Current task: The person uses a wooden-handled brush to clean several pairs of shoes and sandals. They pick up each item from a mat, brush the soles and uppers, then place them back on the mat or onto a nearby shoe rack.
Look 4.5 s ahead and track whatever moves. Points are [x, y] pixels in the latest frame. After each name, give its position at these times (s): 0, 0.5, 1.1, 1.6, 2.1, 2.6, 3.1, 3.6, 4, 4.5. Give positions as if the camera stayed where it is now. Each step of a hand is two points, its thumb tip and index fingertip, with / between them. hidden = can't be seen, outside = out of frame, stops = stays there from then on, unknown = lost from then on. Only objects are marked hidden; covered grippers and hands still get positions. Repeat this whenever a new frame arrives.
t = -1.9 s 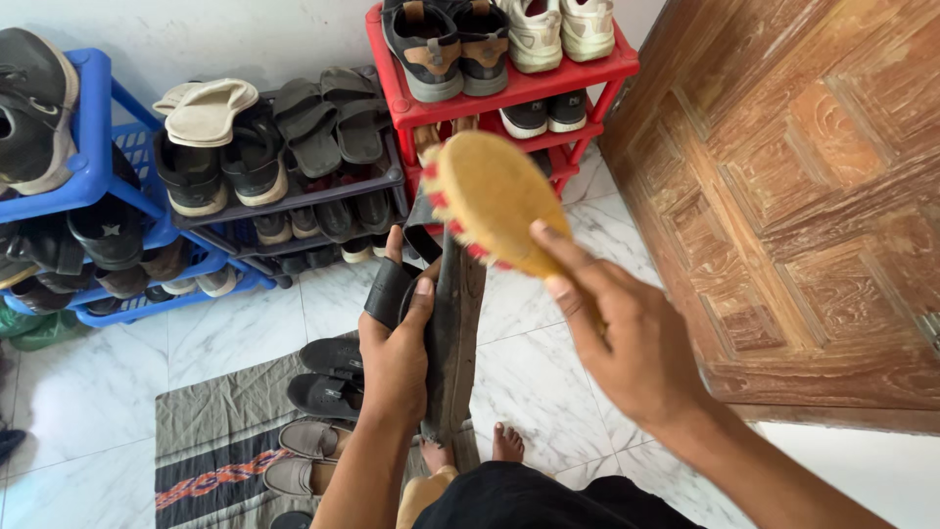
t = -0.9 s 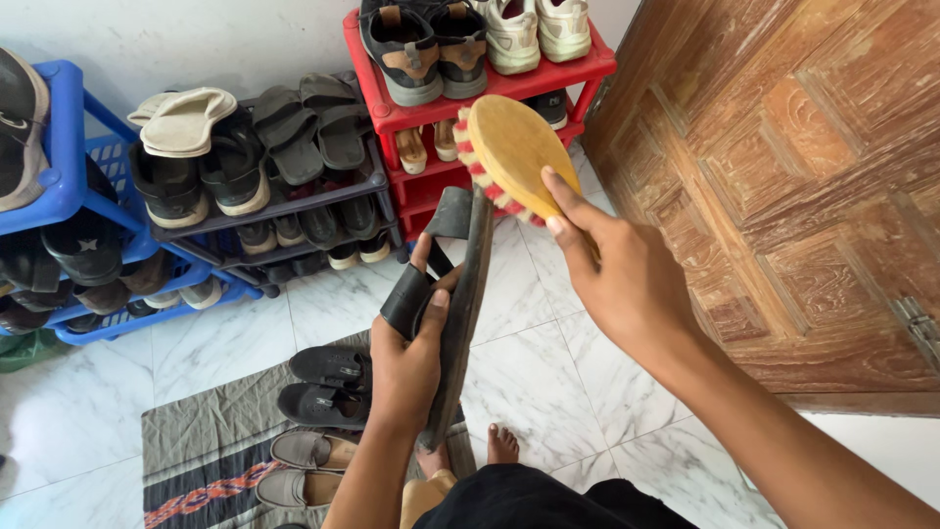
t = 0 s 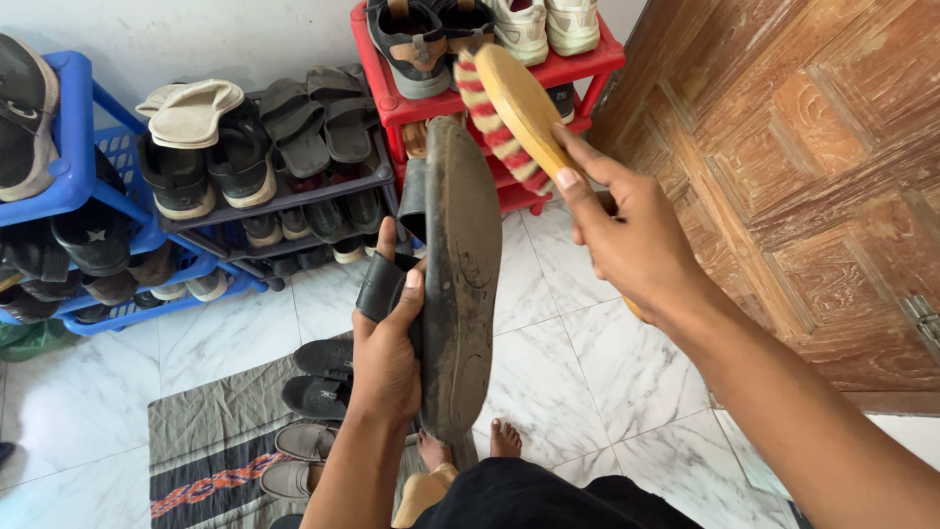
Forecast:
wooden-handled shoe brush: [540, 144] [489, 196] [529, 220] [546, 237] [505, 201] [496, 173] [530, 154] [536, 164] [555, 218] [551, 266]
black leather slide sandal: [452, 279] [448, 288] [431, 252] [423, 270] [442, 272] [448, 290] [448, 290] [450, 286] [439, 256] [430, 222]
left hand: [419, 274]/[387, 221] [399, 275]/[381, 230] [387, 242]/[367, 202] [376, 265]/[356, 227] [396, 261]/[378, 216] [404, 274]/[386, 226] [403, 281]/[389, 229] [402, 280]/[391, 229] [395, 249]/[380, 201] [388, 218]/[357, 181]
right hand: [564, 183]/[559, 136] [530, 251]/[519, 205] [562, 278]/[553, 230] [565, 283]/[562, 233] [533, 259]/[531, 214] [529, 232]/[530, 181] [558, 204]/[554, 152] [566, 179]/[545, 160] [577, 218]/[550, 220] [569, 258]/[541, 267]

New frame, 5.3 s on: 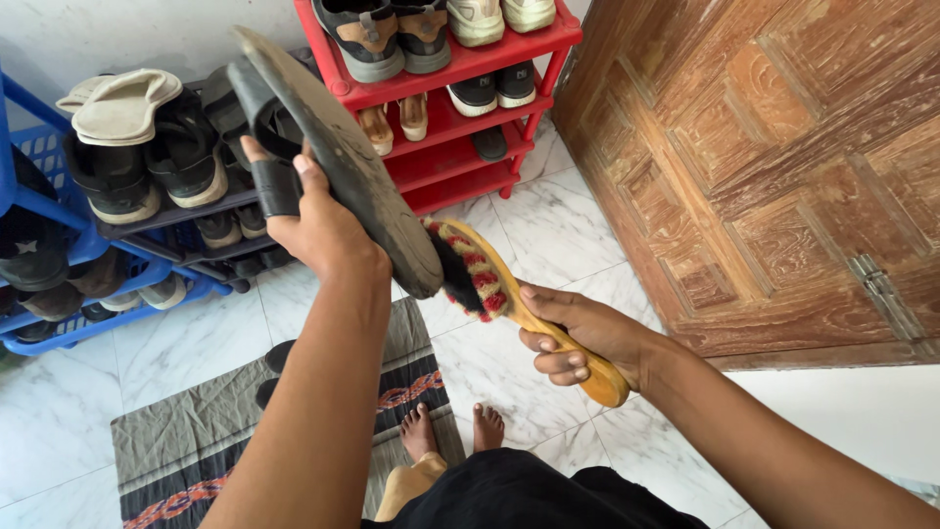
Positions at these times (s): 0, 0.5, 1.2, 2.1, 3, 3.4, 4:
wooden-handled shoe brush: [502, 297] [489, 318] [472, 323] [505, 275] [530, 262] [545, 282] [585, 305]
black leather slide sandal: [338, 165] [266, 143] [249, 158] [270, 149] [382, 201] [400, 228] [490, 262]
left hand: [304, 159]/[241, 141] [243, 146]/[181, 140] [239, 169]/[254, 183] [240, 142]/[244, 130] [393, 167]/[322, 163] [458, 185]/[444, 209] [381, 322]/[391, 318]
right hand: [526, 287]/[512, 310] [520, 307]/[487, 332] [511, 320]/[467, 332] [537, 329]/[543, 262] [476, 315]/[487, 304] [493, 324]/[499, 329] [544, 320]/[554, 325]

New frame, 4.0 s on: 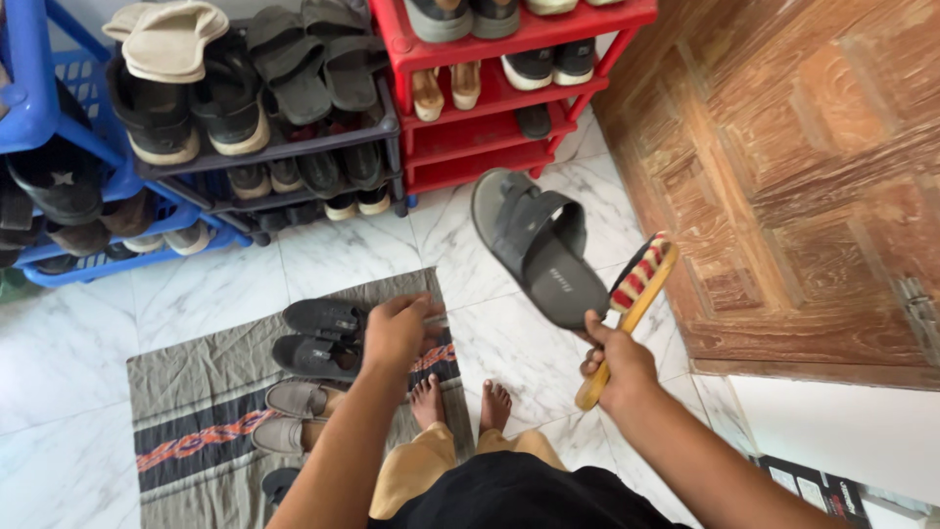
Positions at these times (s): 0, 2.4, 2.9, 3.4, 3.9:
wooden-handled shoe brush: [634, 306] hidden [544, 196] [560, 222] [581, 306]
black leather slide sandal: [539, 250] hidden hidden [491, 132] [491, 132]
left hand: [423, 301]/[432, 297] [507, 195]/[505, 199] [487, 211]/[490, 215] [479, 207]/[481, 206] [437, 345]/[440, 337]
right hand: [588, 316]/[597, 323] [472, 260]/[472, 255] [523, 202]/[518, 205] [540, 234]/[534, 248] [556, 331]/[557, 336]

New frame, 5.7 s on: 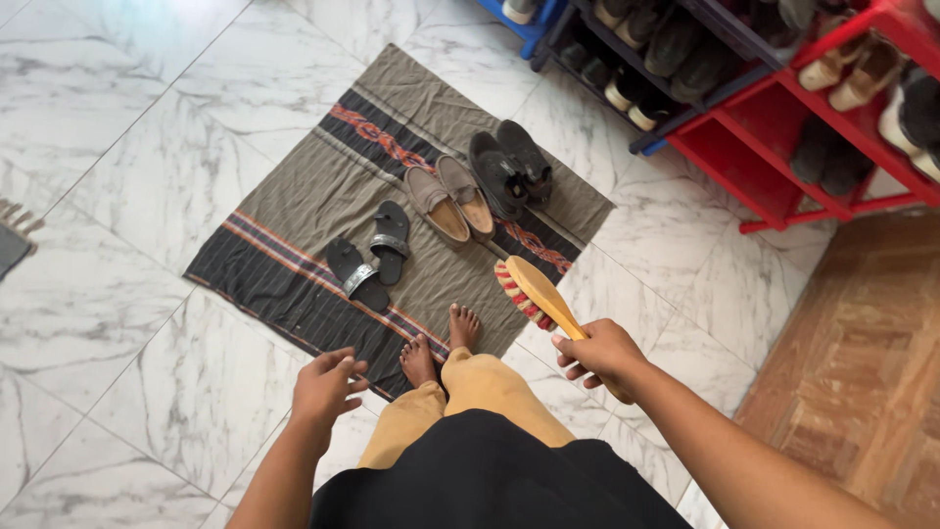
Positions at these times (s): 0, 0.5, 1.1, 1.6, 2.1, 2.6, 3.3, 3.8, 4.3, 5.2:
wooden-handled shoe brush: [549, 309] [539, 285] [479, 254] [489, 235] [520, 242] [590, 248] [693, 336] [803, 390] [839, 342] [909, 327]
black sandal with silver strap: [389, 242] [389, 242] [389, 242] [418, 257] [460, 266] [509, 257] [606, 293] [698, 335] [733, 340] [766, 312]
left hand: [346, 361]/[349, 352] [406, 334]/[402, 331] [439, 263]/[439, 269] [424, 247]/[422, 257] [468, 268]/[469, 271] [515, 266]/[511, 267] [607, 277]/[619, 285] [720, 310]/[728, 325] [766, 290]/[783, 347] [807, 264]/[809, 322]
right hand: [554, 342]/[563, 351] [554, 323]/[564, 322] [484, 279]/[489, 285] [487, 253]/[491, 257] [535, 278]/[541, 280] [591, 289]/[593, 295] [662, 367]/[657, 372] [761, 422]/[748, 428] [828, 396]/[876, 383] [880, 382]/[923, 387]

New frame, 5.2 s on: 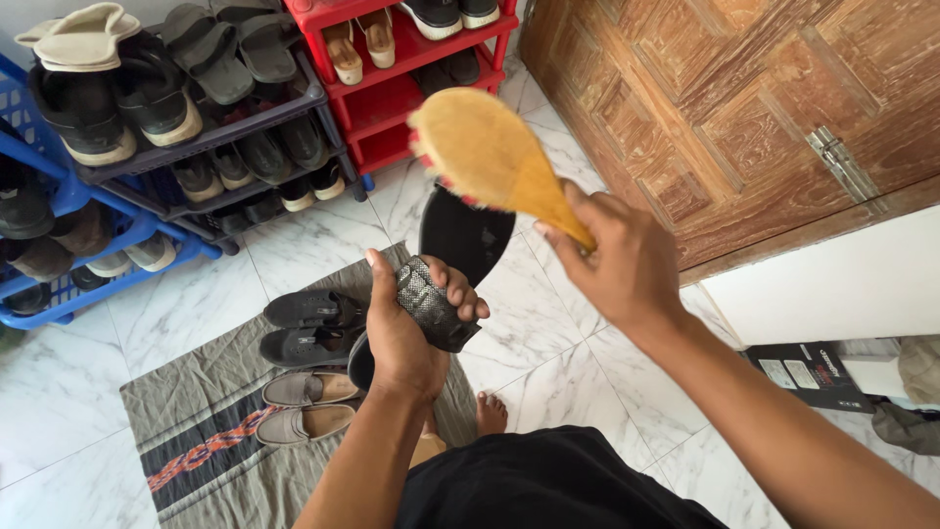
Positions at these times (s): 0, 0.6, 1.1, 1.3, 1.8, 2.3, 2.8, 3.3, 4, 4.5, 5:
wooden-handled shoe brush: [496, 166] [549, 156] [531, 205] [529, 297] [519, 281] [541, 261] [524, 260] [541, 187] [452, 283] [489, 272] [456, 213]
black sandal with silver strap: [445, 272] [453, 270] [438, 267] [413, 224] [442, 196] [456, 218] [421, 231] [407, 229] [373, 167] [374, 175] [396, 194]
left hand: [361, 252]/[435, 286] [371, 256]/[443, 291] [350, 253]/[424, 277] [313, 237]/[388, 248] [351, 224]/[415, 212] [405, 201]/[471, 223] [345, 202]/[453, 205] [315, 195]/[442, 195] [306, 173]/[407, 164] [296, 179]/[394, 150] [314, 191]/[425, 162]
right hand: [551, 228]/[575, 184] [566, 220]/[596, 188] [551, 281]/[576, 251] [551, 353]/[565, 327] [491, 327]/[495, 316] [506, 309]/[512, 296] [492, 312]/[501, 299] [564, 269]/[544, 284] [516, 347]/[527, 315] [521, 328]/[532, 323] [467, 265]/[495, 278]

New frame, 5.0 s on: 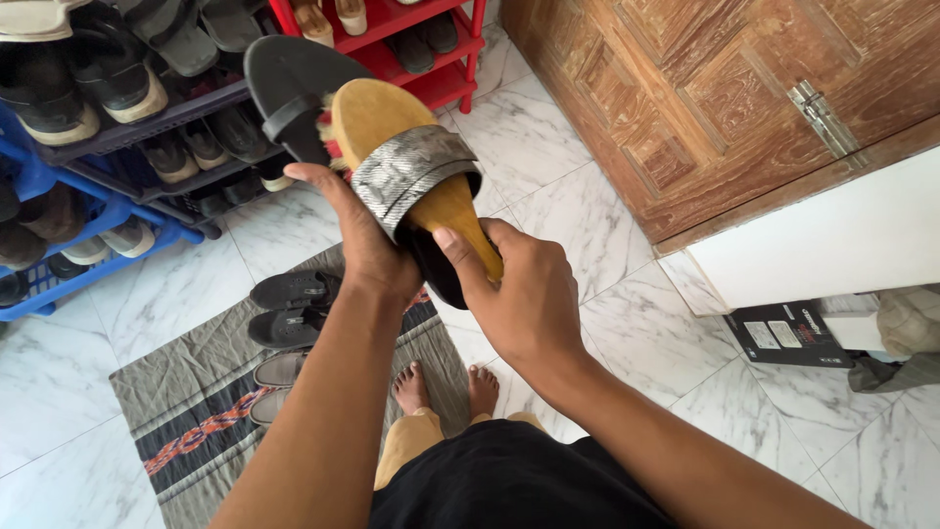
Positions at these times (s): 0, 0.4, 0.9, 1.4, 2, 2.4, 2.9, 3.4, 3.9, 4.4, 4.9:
wooden-handled shoe brush: [426, 184] [451, 249] [539, 270] [497, 207] [474, 222] [493, 250] [507, 255] [398, 142] [466, 113] [477, 104] [470, 128]
black sandal with silver strap: [367, 169] [306, 137] [316, 139] [370, 173] [333, 181] [361, 176] [368, 176] [412, 229] [411, 203] [417, 209] [398, 206]
left hand: [279, 167]/[396, 135] [213, 160]/[324, 133] [209, 148]/[314, 118] [299, 137]/[395, 130] [286, 161]/[352, 127] [211, 174]/[339, 96] [181, 141]/[355, 95] [254, 133]/[388, 114] [315, 147]/[434, 151] [340, 160]/[447, 179] [315, 158]/[423, 158]
right hand: [439, 236]/[470, 250] [489, 311]/[503, 310] [537, 342]/[561, 335] [465, 279]/[491, 270] [494, 264]/[467, 305] [503, 246]/[445, 286] [525, 244]/[497, 284] [461, 217]/[456, 154] [486, 181]/[490, 128] [499, 164]/[503, 117] [501, 192]/[505, 139]

